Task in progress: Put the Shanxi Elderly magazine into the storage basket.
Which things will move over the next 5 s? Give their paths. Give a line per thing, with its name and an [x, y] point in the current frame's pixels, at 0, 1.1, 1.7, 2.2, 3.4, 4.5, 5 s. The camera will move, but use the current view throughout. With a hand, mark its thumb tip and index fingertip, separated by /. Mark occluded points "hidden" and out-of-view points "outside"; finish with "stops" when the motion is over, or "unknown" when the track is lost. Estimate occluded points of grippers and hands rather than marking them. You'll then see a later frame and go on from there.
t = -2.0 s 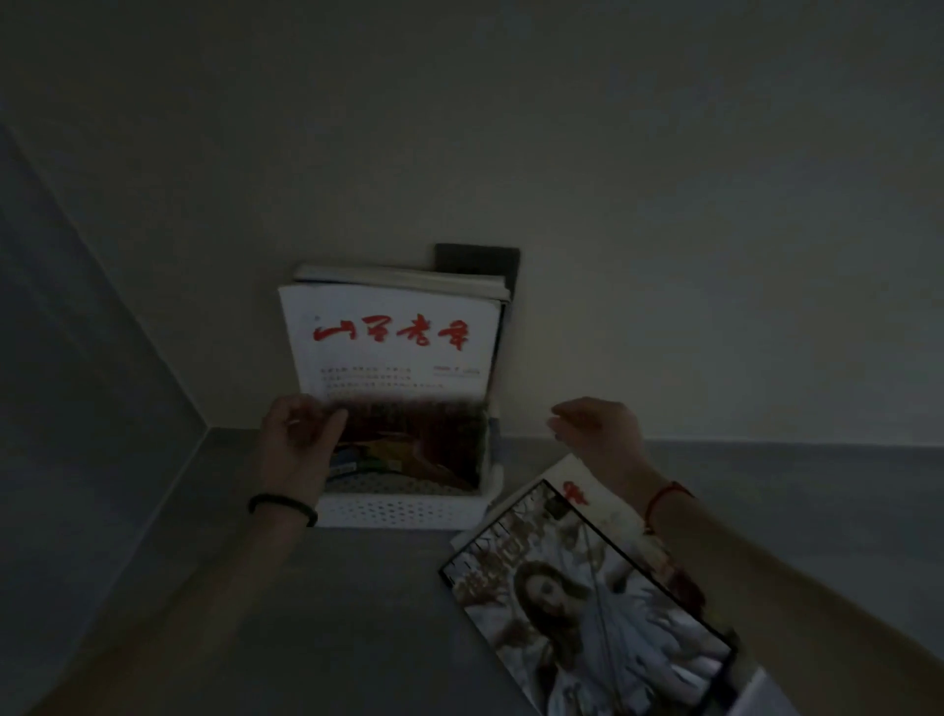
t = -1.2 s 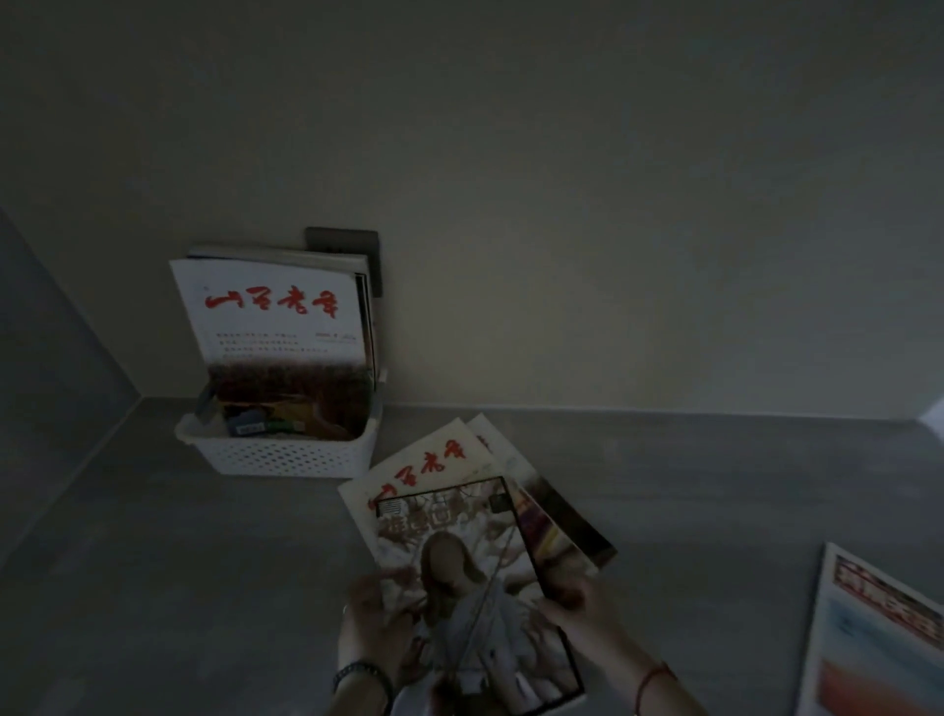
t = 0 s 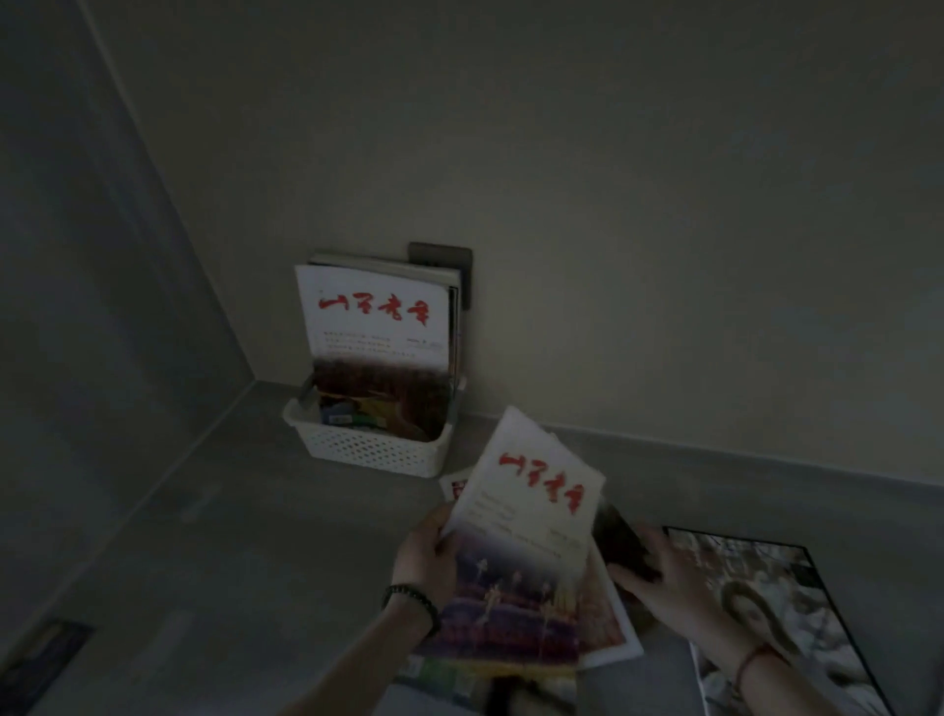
Shanxi Elderly magazine with purple photo: [513, 568] [378, 358] [372, 356] [372, 356] [372, 356] [372, 356] hidden
Shanxi Elderly magazine with brown photo: [617, 534] [617, 534] [617, 534] [617, 534] [610, 383] [418, 357] [418, 379]
pink Special Attention magazine: [602, 613] [602, 613] [555, 585] [538, 594] [524, 608] [485, 557] [485, 557]
left hand: [454, 523]/[467, 502] [317, 348]/[307, 352] [420, 465]/[415, 465] [482, 595]/[478, 581] [493, 489]/[481, 461] [308, 331]/[305, 336] [323, 354]/[310, 340]
right hand: [604, 568]/[622, 525] [436, 357]/[439, 363] [548, 490]/[565, 467] [588, 574]/[601, 546] [696, 445]/[699, 458] [432, 365]/[434, 344] [442, 369]/[445, 373]

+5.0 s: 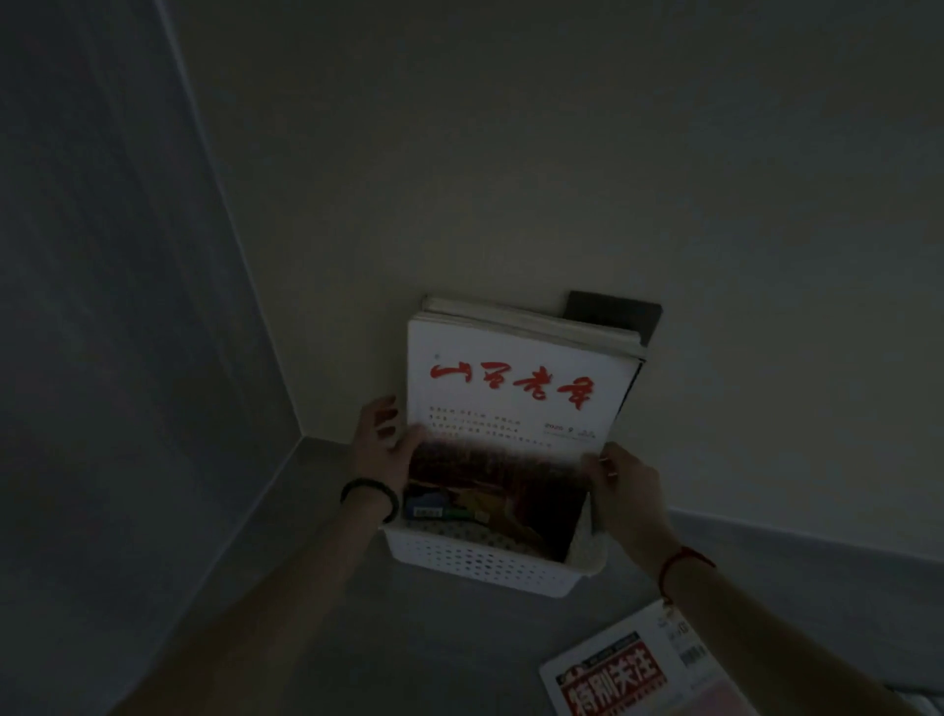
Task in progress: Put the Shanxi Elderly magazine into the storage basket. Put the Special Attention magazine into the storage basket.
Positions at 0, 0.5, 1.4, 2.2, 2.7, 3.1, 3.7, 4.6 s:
blue and red Special Attention magazine: outside outside outside outside hidden hidden hidden [509, 437]
left hand: [421, 427]/[399, 404] [428, 401]/[421, 387] outside outside outside outside outside [411, 421]/[401, 406]
right hand: [587, 455]/[584, 457] [600, 441]/[598, 411] outside outside outside outside outside [568, 436]/[555, 419]

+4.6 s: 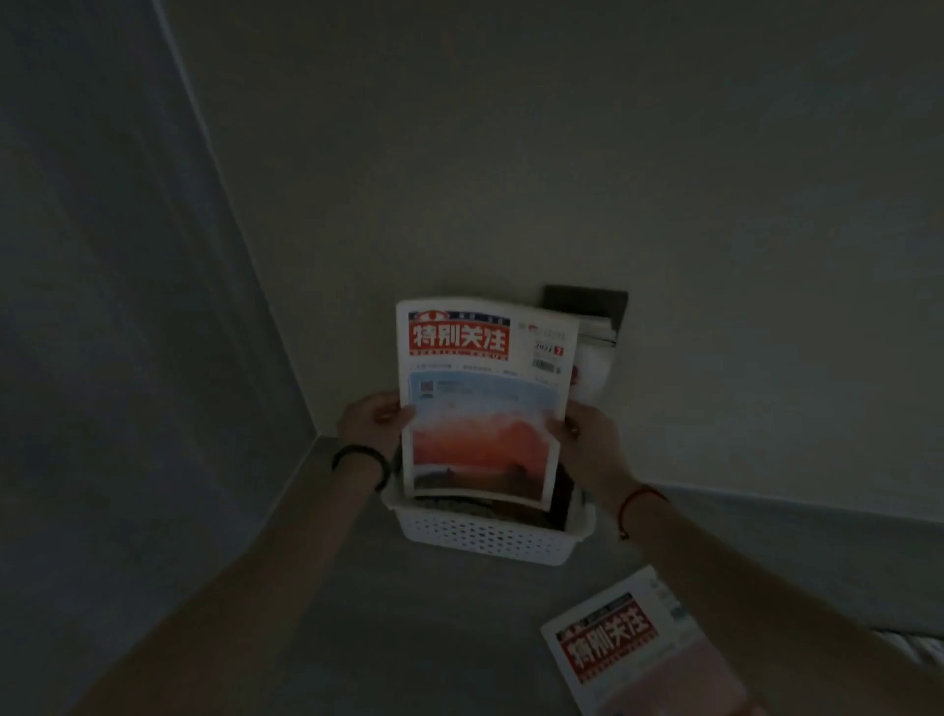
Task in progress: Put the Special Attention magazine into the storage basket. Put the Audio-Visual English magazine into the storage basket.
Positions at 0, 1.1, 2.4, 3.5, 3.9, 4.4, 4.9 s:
pink Special Attention magazine: [649, 661] outside [491, 363] [471, 426] stops
blue and red Special Attention magazine: [482, 402] [531, 513] [531, 513] hidden hidden hidden hidden
left hand: [413, 409]/[404, 397] [553, 688]/outside [420, 377]/[426, 371] [617, 574]/[615, 574] outside outside outside
right hand: [552, 414]/[542, 401] [735, 692]/[752, 644] [588, 379]/[573, 379] [795, 644]/[811, 696] outside outside outside

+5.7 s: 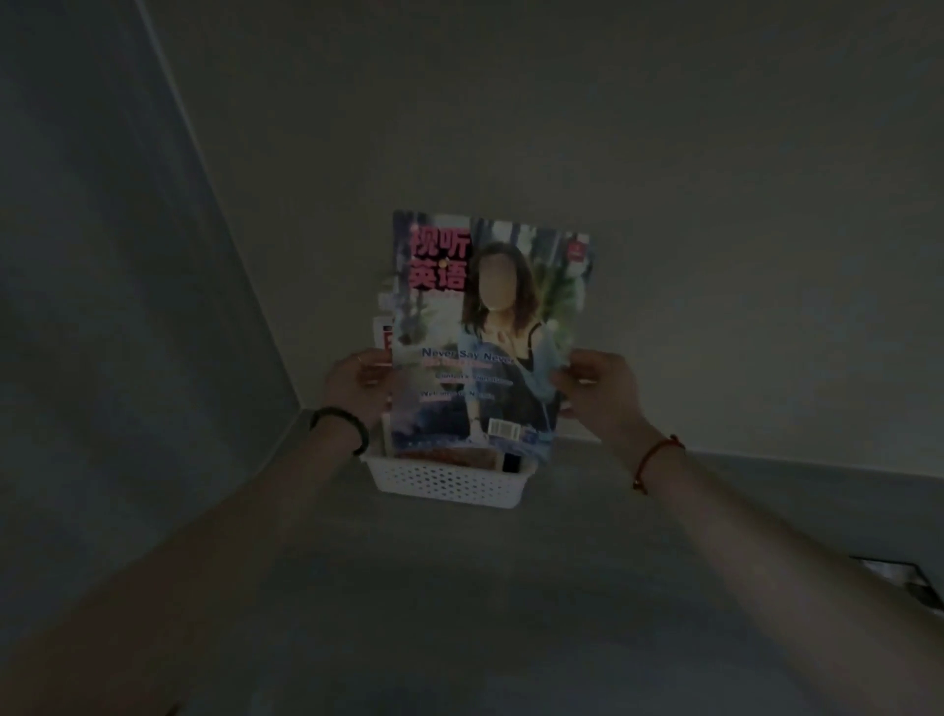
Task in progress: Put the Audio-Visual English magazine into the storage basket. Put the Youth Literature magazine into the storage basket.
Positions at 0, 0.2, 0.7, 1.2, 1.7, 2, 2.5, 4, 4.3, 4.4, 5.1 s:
black-bordered Youth Literature magazine: [903, 580] [903, 580] [903, 580] [903, 580] [903, 580] [916, 701] [900, 702] [445, 403] [448, 408] stops
Audio-Visual English magazine with pink title: [482, 337] [450, 332] [445, 398] [443, 394] [443, 394] [443, 394] [443, 394] hidden hidden hidden hidden
left hand: [395, 369]/[399, 361] [378, 358]/[373, 354] [389, 397]/[379, 401] [450, 470]/[440, 466] [732, 637]/[703, 616] [855, 699]/[870, 713] [843, 704]/[804, 653] [382, 410]/[375, 397] [410, 380]/[381, 351] [415, 371]/[389, 353] [411, 387]/[391, 381]
right hand: [551, 372]/[561, 392] [515, 363]/[522, 380] [501, 413]/[505, 436] [579, 494]/[573, 492] [926, 706]/outside outside outside [488, 414]/[487, 424] [496, 395]/[543, 366] [490, 391]/[524, 367] [512, 438]/[546, 408]

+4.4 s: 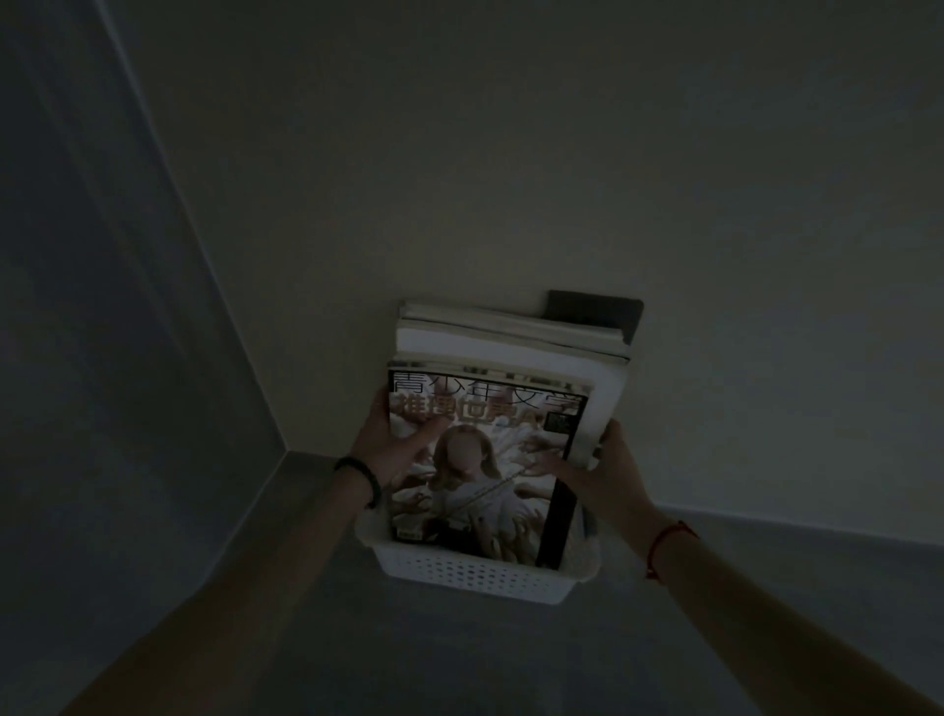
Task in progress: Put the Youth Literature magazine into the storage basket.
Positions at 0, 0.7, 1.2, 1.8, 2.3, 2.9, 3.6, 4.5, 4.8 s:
black-bordered Youth Literature magazine: [478, 468] [468, 469] [471, 483] [537, 567] [717, 670] outside outside outside outside
white perforated storage basket: [475, 571] [475, 571] [479, 594] outside outside outside hidden hidden hidden
left hand: [438, 424]/[403, 394] [430, 440]/[402, 427] [429, 457]/[422, 453] [498, 554]/[490, 555] [691, 652]/[666, 639] outside outside outside outside
right hand: [538, 455]/[579, 422] [559, 511]/[596, 467] [576, 537]/[580, 487] [679, 649]/[715, 535] outside outside unknown

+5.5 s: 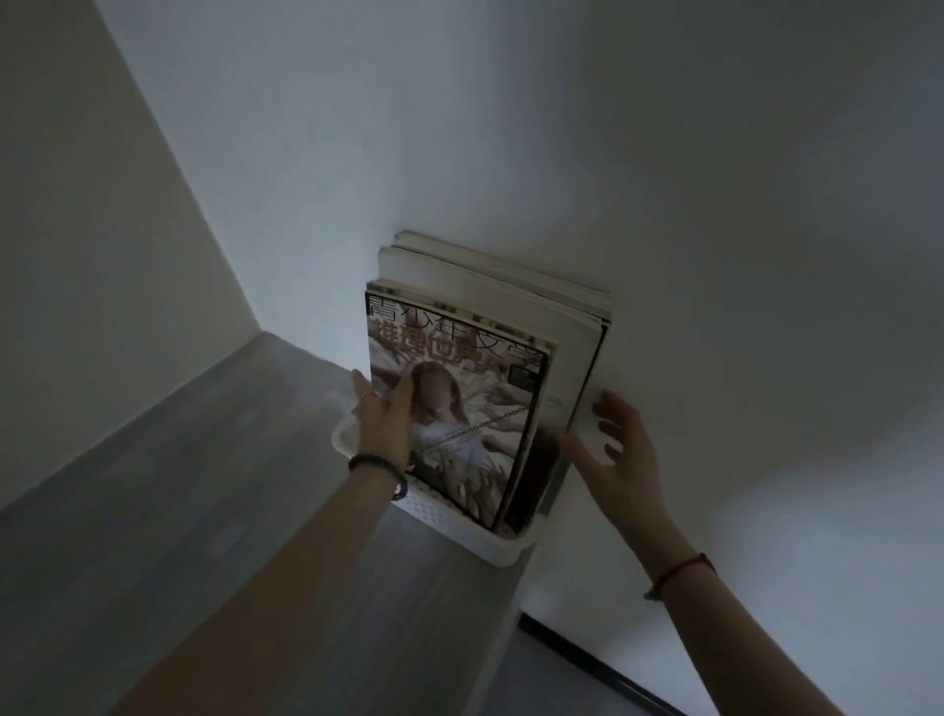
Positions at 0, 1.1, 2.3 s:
left hand: [406, 374]/[354, 364] [443, 355]/[442, 397] [374, 224]/[398, 272]
right hand: [555, 434]/[595, 395] [526, 414]/[562, 384] [511, 403]/[566, 366]

